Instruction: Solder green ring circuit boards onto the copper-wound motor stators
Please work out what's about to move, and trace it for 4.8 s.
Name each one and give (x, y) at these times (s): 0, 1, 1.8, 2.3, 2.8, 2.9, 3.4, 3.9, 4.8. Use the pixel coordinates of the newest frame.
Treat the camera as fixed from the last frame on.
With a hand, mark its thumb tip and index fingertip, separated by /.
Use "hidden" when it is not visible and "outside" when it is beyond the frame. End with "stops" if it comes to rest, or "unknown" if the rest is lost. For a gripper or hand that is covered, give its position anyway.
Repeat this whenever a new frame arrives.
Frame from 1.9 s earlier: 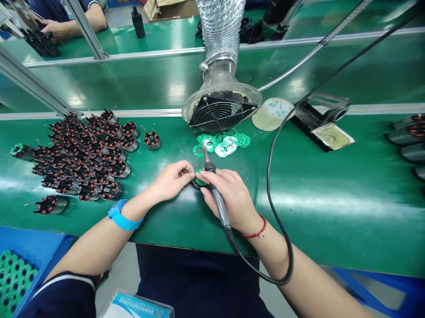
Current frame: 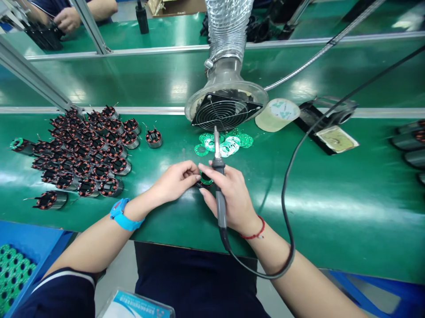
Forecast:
soldering iron: (220, 190) (279, 202) (281, 205) (279, 209) (225, 180) (228, 181) (226, 183) (221, 180) (304, 144)
motor stator with green board: (205, 180) (206, 177) (205, 175) (204, 172) (205, 171) (206, 171) (210, 169) (210, 165) (177, 97)
left hand: (200, 177)/(197, 179) (193, 172)/(192, 177) (192, 171)/(194, 177) (193, 171)/(194, 179) (191, 172)/(193, 178) (194, 179)/(197, 172) (204, 183)/(207, 166) (201, 181)/(201, 158) (178, 120)/(167, 104)
right hand: (202, 188)/(200, 167) (241, 186)/(233, 176) (241, 191)/(230, 183) (237, 194)/(229, 187) (205, 184)/(209, 161) (205, 184)/(212, 160) (205, 181)/(215, 163) (204, 179)/(209, 162) (288, 133)/(288, 121)

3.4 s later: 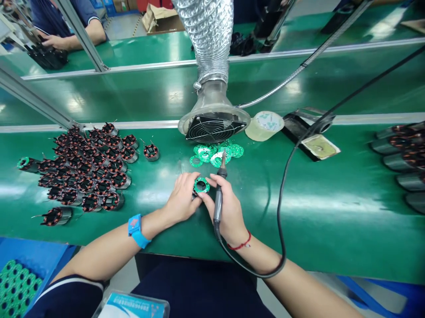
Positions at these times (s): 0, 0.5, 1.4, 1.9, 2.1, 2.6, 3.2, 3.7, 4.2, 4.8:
soldering iron: (219, 194) (215, 191) (287, 156) (306, 161) (305, 171) (235, 171) (231, 191) (287, 211) (282, 209) (275, 225)
motor stator with green board: (201, 187) (201, 184) (174, 119) (156, 118) stops
copper-wound motor stator: (151, 152) (151, 152) (151, 152) (151, 152) (151, 155) (182, 183) (193, 187) (196, 190) (199, 188) (199, 187)
left hand: (200, 194)/(202, 178) (197, 192)/(196, 171) (173, 137)/(162, 123) (167, 112)/(160, 106) (153, 158)/(150, 156) (179, 196)/(178, 178) (193, 197)/(199, 179) (198, 201)/(202, 183) (201, 197)/(204, 180) (202, 197)/(205, 181)
right hand: (201, 193)/(209, 176) (199, 190)/(203, 174) (272, 146)/(273, 135) (291, 148)/(293, 138) (285, 151)/(289, 136) (221, 173)/(226, 161) (221, 188)/(214, 178) (247, 195)/(238, 193) (241, 194)/(234, 192) (237, 202)/(232, 201)

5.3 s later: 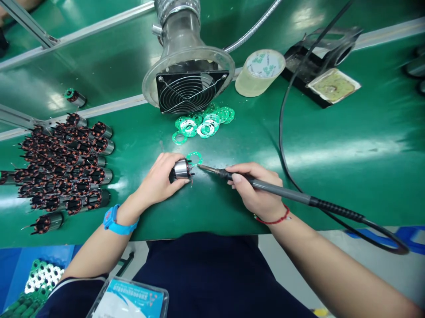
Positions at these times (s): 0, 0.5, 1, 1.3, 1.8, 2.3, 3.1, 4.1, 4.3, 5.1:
soldering iron: (272, 189) (255, 204) (266, 196) (269, 192) (271, 200) (238, 181) (211, 174) (212, 178) (215, 182) (222, 179)
copper-wound motor stator: (182, 169) (183, 170) (183, 170) (183, 170) (182, 169) (180, 169) (187, 174) (191, 173) (196, 172) (197, 175)
green ring circuit board: (195, 159) (195, 159) (195, 159) (195, 159) (195, 159) (195, 159) (197, 174) stops
left hand: (188, 179)/(187, 160) (188, 179)/(187, 160) (189, 179)/(187, 160) (188, 179)/(187, 161) (189, 179)/(187, 161) (186, 178)/(182, 160) (188, 188)/(190, 166) (186, 179)/(192, 164) (202, 181)/(198, 166) (199, 179)/(203, 166)
right hand: (231, 174)/(225, 173) (223, 183)/(217, 183) (228, 179)/(221, 178) (230, 176)/(224, 175) (230, 178)/(224, 173) (219, 170)/(211, 157) (193, 181)/(195, 157) (194, 181)/(195, 159) (203, 183)/(197, 162) (203, 179)/(206, 162)

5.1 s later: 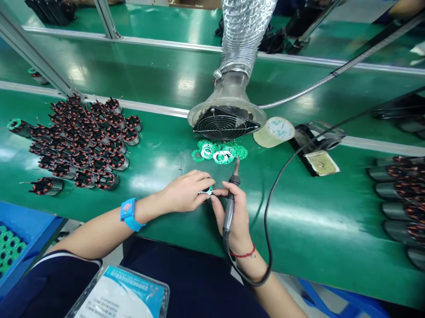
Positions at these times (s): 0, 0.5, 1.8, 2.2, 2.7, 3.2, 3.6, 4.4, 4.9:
soldering iron: (230, 201) (226, 193) (256, 219) (254, 219) (216, 193) (224, 190) (212, 199) (255, 214) (223, 199)
copper-wound motor stator: (207, 191) (202, 186) (198, 185) (198, 186) (201, 184) (203, 182) (198, 186) stops
green ring circuit board: (209, 189) (206, 185) (202, 184) (202, 184) (205, 182) (207, 181) (201, 185) stops
left hand: (209, 195)/(215, 185) (201, 199)/(207, 173) (191, 176)/(192, 180) (192, 176)/(192, 180) (194, 178)/(193, 176) (189, 179)/(191, 184) (194, 181)/(195, 184) (189, 175)/(189, 179) (189, 175)/(189, 178)
right hand: (212, 196)/(222, 183) (206, 197)/(213, 174) (227, 202)/(222, 192) (227, 204)/(223, 194) (200, 192)/(203, 171) (203, 190)/(213, 169) (200, 194)/(195, 178) (229, 201)/(220, 192) (206, 191)/(207, 172)

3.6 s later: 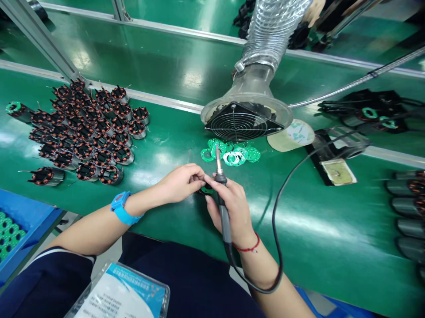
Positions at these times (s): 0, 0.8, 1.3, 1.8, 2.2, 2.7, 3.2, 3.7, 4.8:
soldering iron: (223, 203) (272, 224) (235, 204) (227, 194) (220, 208) (225, 210) (273, 230) (274, 232) (232, 204)
left hand: (203, 182)/(203, 185) (197, 175)/(197, 179) (197, 174)/(197, 178) (197, 182)/(200, 186) (200, 181)/(202, 184) (201, 179)/(199, 182) (198, 176)/(197, 183) (197, 175)/(196, 181) (208, 193)/(212, 179)
right hand: (209, 196)/(207, 179) (242, 206)/(232, 196) (216, 193)/(219, 173) (206, 191)/(219, 171) (207, 196)/(205, 180) (211, 194)/(208, 181) (237, 207)/(233, 195) (234, 208)/(234, 198) (216, 191)/(224, 174)

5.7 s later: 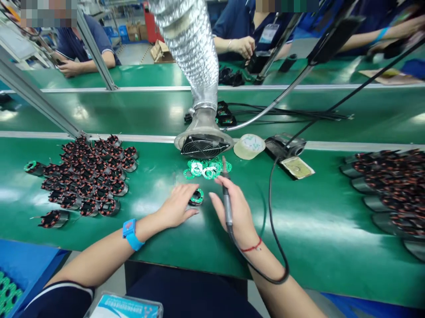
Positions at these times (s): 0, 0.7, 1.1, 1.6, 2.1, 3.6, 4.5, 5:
soldering iron: (226, 200) (260, 176) (279, 181) (235, 184) (217, 189) (209, 189) (233, 224) (235, 222)
copper-wound motor stator: (195, 197) (168, 126) (122, 138) stops
green ring circuit board: (197, 195) (168, 123) (120, 136) stops
copper-wound motor stator: (129, 164) hidden hidden (130, 168) (171, 190) (166, 197) (178, 192) (180, 191)
left hand: (197, 210)/(199, 188) (174, 125)/(170, 122) (129, 150)/(128, 148) (135, 172)/(134, 170) (171, 200)/(169, 181) (167, 202)/(174, 189) (177, 197)/(185, 184) (177, 196)/(189, 185)
right hand: (211, 195)/(216, 178) (249, 167)/(252, 156) (262, 169)/(260, 162) (219, 184)/(227, 172) (209, 192)/(211, 177) (196, 193)/(202, 180) (212, 212)/(210, 205) (211, 210)/(208, 206)

